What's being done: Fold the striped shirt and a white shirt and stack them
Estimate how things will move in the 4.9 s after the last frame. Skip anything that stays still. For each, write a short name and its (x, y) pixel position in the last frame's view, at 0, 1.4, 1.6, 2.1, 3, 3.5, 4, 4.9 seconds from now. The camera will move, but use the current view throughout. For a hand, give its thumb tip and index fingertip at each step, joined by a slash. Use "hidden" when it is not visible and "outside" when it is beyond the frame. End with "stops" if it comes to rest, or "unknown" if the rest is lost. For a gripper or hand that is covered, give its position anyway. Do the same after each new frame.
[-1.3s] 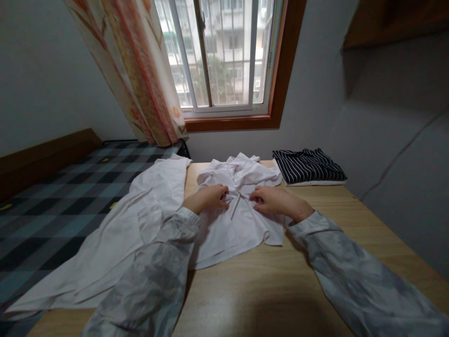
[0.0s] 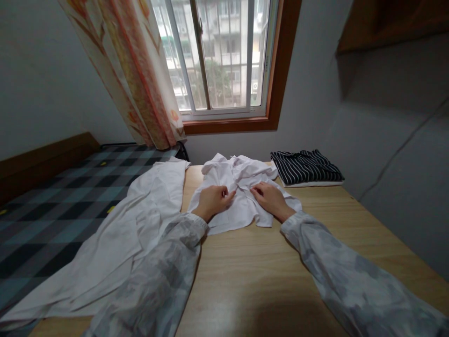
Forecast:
left hand: (235, 194)/(227, 198) (236, 204)/(234, 199) (236, 204)/(230, 204) (243, 192)/(240, 194) (243, 196)/(242, 196) (242, 195)/(243, 197) stops
right hand: (250, 191)/(252, 194) (245, 195)/(246, 197) stops

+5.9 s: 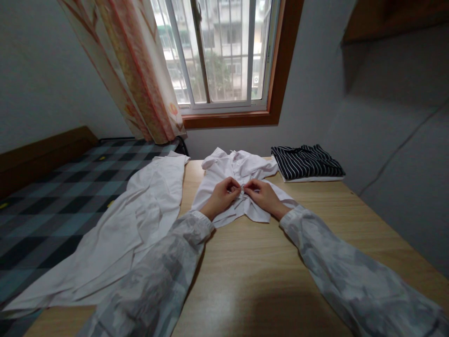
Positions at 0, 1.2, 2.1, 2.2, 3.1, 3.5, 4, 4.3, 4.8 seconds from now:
left hand: (242, 190)/(239, 189) (231, 204)/(229, 192) (232, 190)/(227, 192) (231, 188)/(226, 190) (226, 191)/(222, 192) (232, 199)/(227, 197) (233, 197)/(229, 197) (236, 195)/(234, 196) (232, 183)/(229, 186)

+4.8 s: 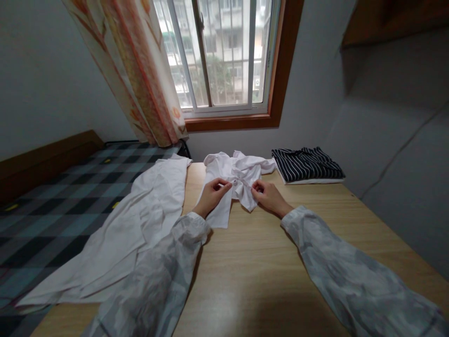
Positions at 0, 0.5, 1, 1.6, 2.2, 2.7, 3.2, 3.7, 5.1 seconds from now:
left hand: (233, 185)/(230, 188) (237, 197)/(234, 198) (236, 191)/(236, 192) (233, 188)/(234, 188) (230, 185)/(231, 188) (245, 192)/(242, 196) stops
right hand: (251, 190)/(252, 192) (253, 194)/(253, 194) (254, 191)/(252, 191) (255, 189)/(254, 189) (261, 185)/(260, 185) (251, 187)/(251, 189) (245, 195)/(243, 197) stops

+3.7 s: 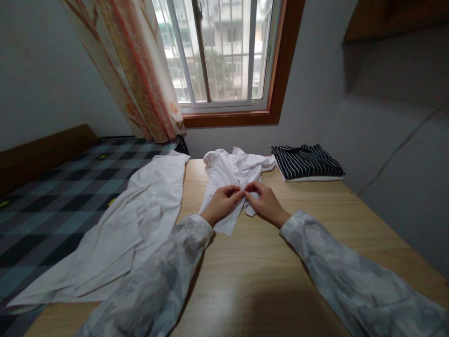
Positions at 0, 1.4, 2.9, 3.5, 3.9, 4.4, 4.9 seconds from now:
right hand: (244, 192)/(245, 192) (244, 193)/(243, 195) (245, 195)/(243, 196) (247, 196)/(245, 199) stops

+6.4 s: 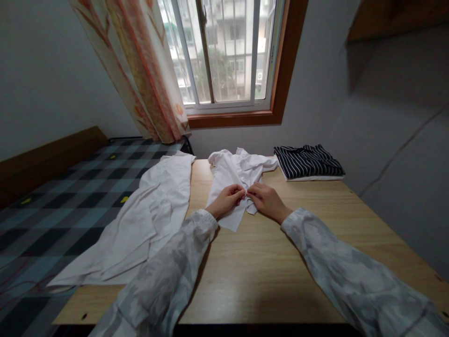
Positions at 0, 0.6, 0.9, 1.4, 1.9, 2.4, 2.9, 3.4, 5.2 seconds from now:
white button-up shirt: (240, 180) (239, 181) (242, 184) (241, 192) (240, 187) (238, 191) (234, 190) (232, 186) (222, 187)
left hand: (249, 192)/(243, 196) (241, 187)/(239, 192) (244, 201)/(241, 194) (232, 214)/(228, 213) (227, 186)/(224, 188) (234, 213)/(236, 202) (222, 203)/(227, 200) (233, 214)/(241, 204) (222, 172)/(221, 169)
right hand: (247, 194)/(247, 198) (255, 191)/(256, 187) (260, 197)/(262, 197) (265, 187)/(266, 189) (262, 189)/(263, 191) (257, 187)/(255, 184) (258, 193)/(258, 196) (258, 188)/(253, 181) (256, 195)/(250, 186)

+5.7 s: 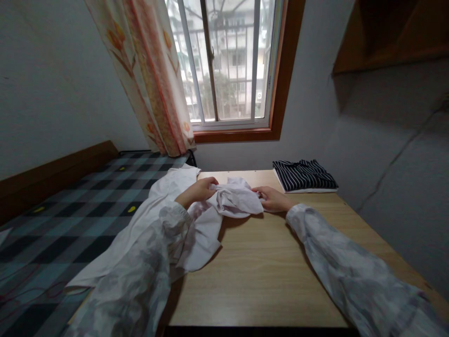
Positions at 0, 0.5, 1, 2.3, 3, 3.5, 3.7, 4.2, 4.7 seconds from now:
white button-up shirt: (223, 204) (223, 203) (231, 211) (237, 210) (239, 208) stops
left hand: (219, 193)/(218, 188) (207, 195)/(210, 193) (247, 199)/(263, 188) (240, 194)/(234, 189) (240, 182)/(238, 186) (237, 174)/(239, 179) (236, 177)/(236, 177) (248, 205)/(246, 202) (242, 194)/(243, 194)
right hand: (256, 203)/(249, 193) (263, 184)/(264, 191) (267, 190)/(274, 197) (250, 193)/(255, 187) (258, 185)/(260, 190) (259, 184)/(259, 188) (261, 182)/(260, 185) (261, 182)/(262, 185) (263, 182)/(264, 183)

